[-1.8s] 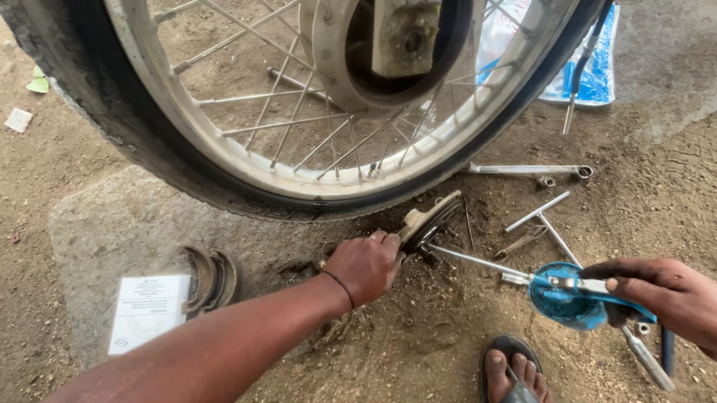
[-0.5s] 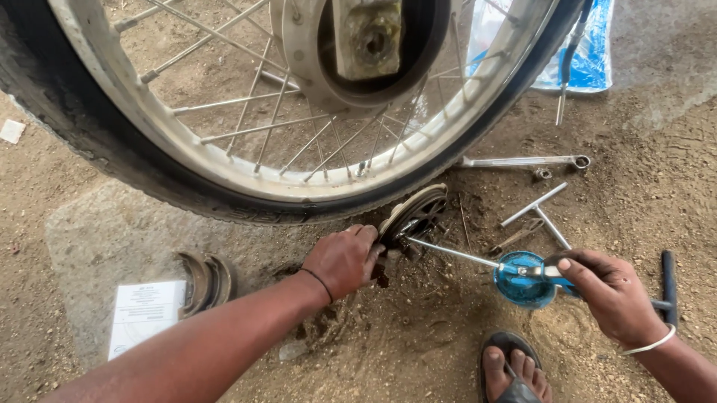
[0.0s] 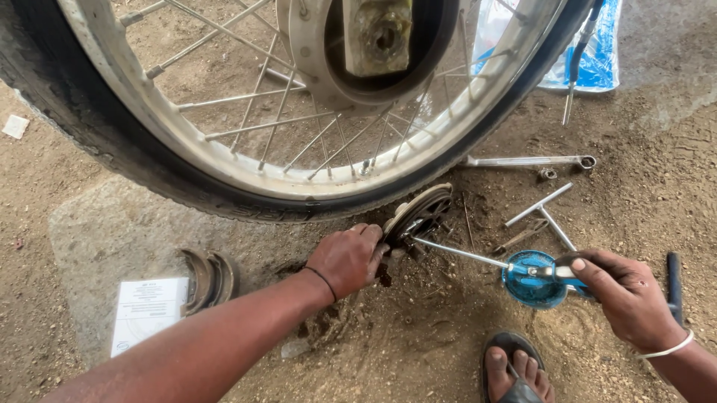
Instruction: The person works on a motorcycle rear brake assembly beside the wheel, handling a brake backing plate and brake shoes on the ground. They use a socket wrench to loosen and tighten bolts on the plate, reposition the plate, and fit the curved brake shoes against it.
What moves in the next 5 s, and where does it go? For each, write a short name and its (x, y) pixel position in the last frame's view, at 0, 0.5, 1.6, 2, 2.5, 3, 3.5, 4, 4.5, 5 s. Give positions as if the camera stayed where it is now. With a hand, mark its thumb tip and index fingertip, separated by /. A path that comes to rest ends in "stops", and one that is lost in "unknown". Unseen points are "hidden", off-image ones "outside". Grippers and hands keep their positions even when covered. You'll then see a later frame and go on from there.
blue oil can with long spout: (537, 279) (530, 258) (528, 260) (534, 274) (572, 341) stops
right hand: (578, 267)/(563, 262) (569, 257)/(554, 251) (569, 244)/(547, 233) (584, 254)/(562, 250) (613, 378)/(623, 368) (450, 287)/(457, 262) (409, 247)/(410, 260) (415, 254)/(412, 263) (410, 253)/(419, 250) (407, 249)/(417, 242)

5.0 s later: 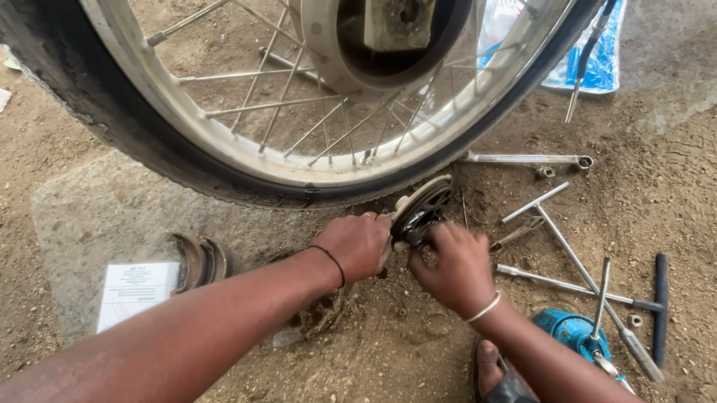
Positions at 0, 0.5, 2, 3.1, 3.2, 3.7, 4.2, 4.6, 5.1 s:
round metal brake backing plate: (419, 210) (418, 210) (421, 209) (425, 210) (423, 212) (419, 212) (422, 217) (421, 213) (449, 265)
left hand: (388, 246)/(376, 238) (389, 244)/(375, 242) (393, 250)/(379, 238) (397, 250)/(383, 241) (401, 248)/(384, 244) (402, 255)/(391, 249) (413, 254)/(398, 266) (424, 249)/(417, 257) (412, 242)/(410, 205)
right hand: (416, 244)/(426, 238) (412, 243)/(423, 231) (415, 244)/(431, 250) (417, 251)/(434, 238) (420, 248)/(434, 237) (419, 264)/(438, 232) (397, 285)/(445, 238) (420, 241)/(449, 211) (451, 292)/(453, 228)

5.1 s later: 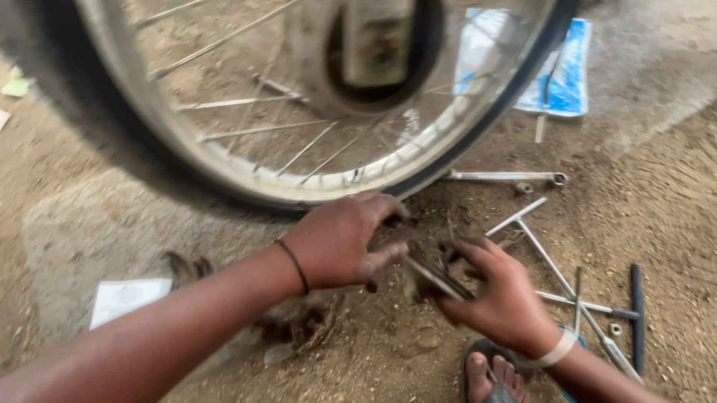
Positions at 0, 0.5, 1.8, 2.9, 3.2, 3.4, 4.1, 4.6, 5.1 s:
round metal brake backing plate: (437, 276) (364, 386) (264, 319) (267, 290) (271, 288) stops
small coiled wire spring: (317, 254) (317, 254) (303, 267) (288, 270) (273, 267) (273, 264) (292, 257) (278, 259) (264, 262)
left hand: (402, 254)/(400, 219) outside/(369, 325) (244, 306)/(255, 279) (258, 254)/(263, 251) (265, 252)/(270, 243) (266, 264)/(277, 249) (279, 279)/(280, 246) (271, 280)/(282, 243) (282, 274)/(285, 252)
right hand: (439, 302)/(441, 241) outside/(365, 354) (306, 262)/(300, 244) (291, 273)/(274, 245) (290, 273)/(265, 266) (291, 269)/(263, 263) (299, 247)/(296, 244) (280, 247)/(273, 241) (267, 256)/(261, 247)

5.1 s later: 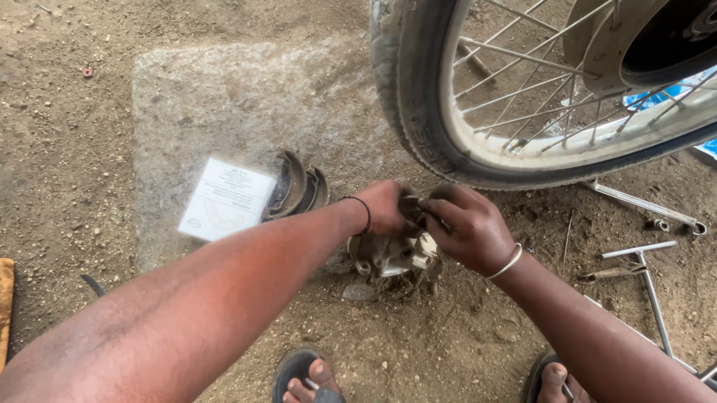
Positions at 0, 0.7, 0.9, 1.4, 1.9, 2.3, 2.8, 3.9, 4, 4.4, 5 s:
small coiled wire spring: (422, 219) (429, 225) (429, 224) (449, 243) (441, 237) (431, 227) (431, 224) (436, 231) stops
left hand: (420, 236)/(415, 215) (410, 233)/(414, 207) (411, 233)/(415, 206) (407, 223)/(414, 202) (413, 218)/(408, 203) (415, 216)/(409, 202) (407, 221)/(411, 205) (433, 233)/(425, 220) (431, 237)/(422, 227) (433, 233)/(419, 226) (423, 245)/(424, 224)
right hand: (425, 214)/(424, 203) (433, 205)/(431, 200) (439, 205)/(439, 203) (463, 237)/(462, 233) (445, 239)/(449, 241) (449, 231)/(450, 232) (452, 219)/(450, 220) (447, 221)/(445, 218) (445, 221)/(442, 218) (443, 220)/(434, 215) (443, 226)/(436, 218)

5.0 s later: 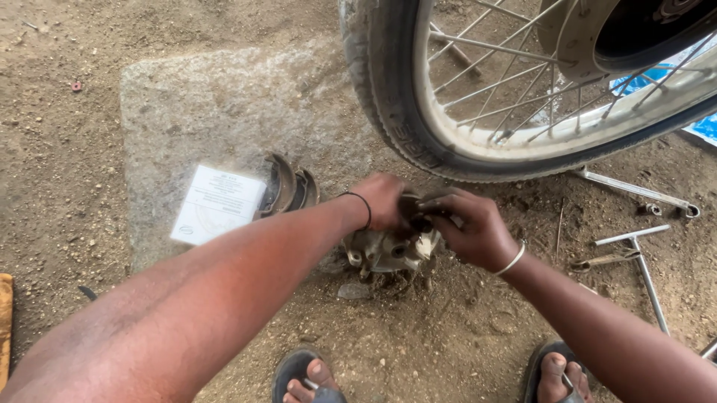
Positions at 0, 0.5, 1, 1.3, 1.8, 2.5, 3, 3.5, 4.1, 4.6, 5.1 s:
round metal brake backing plate: (390, 237) (390, 238) (390, 241) (391, 247) (391, 247) (395, 252) (396, 256) (384, 242) (376, 251) stops
small coiled wire spring: (421, 224) hidden hidden hidden hidden (432, 235) (430, 237) (392, 220) stops
left hand: (412, 236)/(413, 215) (413, 246)/(419, 218) (416, 233)/(411, 219) (416, 251)/(418, 230) (420, 249)/(420, 222) (427, 251)/(404, 228) (424, 254)/(410, 237) (402, 238)/(402, 209) (391, 235)/(374, 205) (384, 233)/(377, 211) (383, 232)/(373, 214)
right hand: (431, 216)/(423, 209) (429, 217)/(427, 212) (422, 220)/(423, 214) (426, 229)/(430, 222) (423, 233)/(431, 230) (443, 242)/(440, 226) (440, 236)/(436, 229) (604, 308)/(572, 281) outside/(533, 388) (484, 252)/(473, 232) (459, 232)/(466, 228)

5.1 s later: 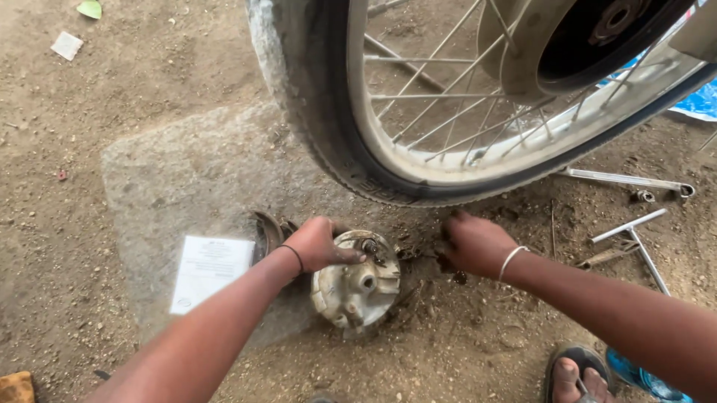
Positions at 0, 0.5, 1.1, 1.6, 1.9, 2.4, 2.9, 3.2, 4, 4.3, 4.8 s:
round metal brake backing plate: (356, 279) (356, 278) (362, 281) (364, 277) (364, 277) (363, 280) (362, 286) (365, 283) (370, 289) (362, 278) (348, 280)
dirty metal brake lever arm: (419, 253) (422, 254) (387, 233) (388, 239) (383, 238) (382, 240) hidden hidden hidden hidden hidden
left hand: (362, 263)/(354, 243) (363, 264)/(349, 231) (364, 259)/(367, 213) (361, 262)/(373, 228) (361, 258)/(370, 226) (368, 259)/(372, 236) (364, 264)/(372, 238) (373, 261)/(374, 239) (373, 266)/(373, 247) (366, 255)/(369, 237) (357, 249)/(355, 236)
right hand: (442, 247)/(450, 242) (442, 253)/(438, 253) (389, 241)/(386, 236) (389, 239)/(389, 228) (386, 239)/(384, 231) (387, 246)/(383, 241) (386, 255)/(381, 249) (430, 312)/(423, 278) outside (512, 368)/(513, 364) unknown

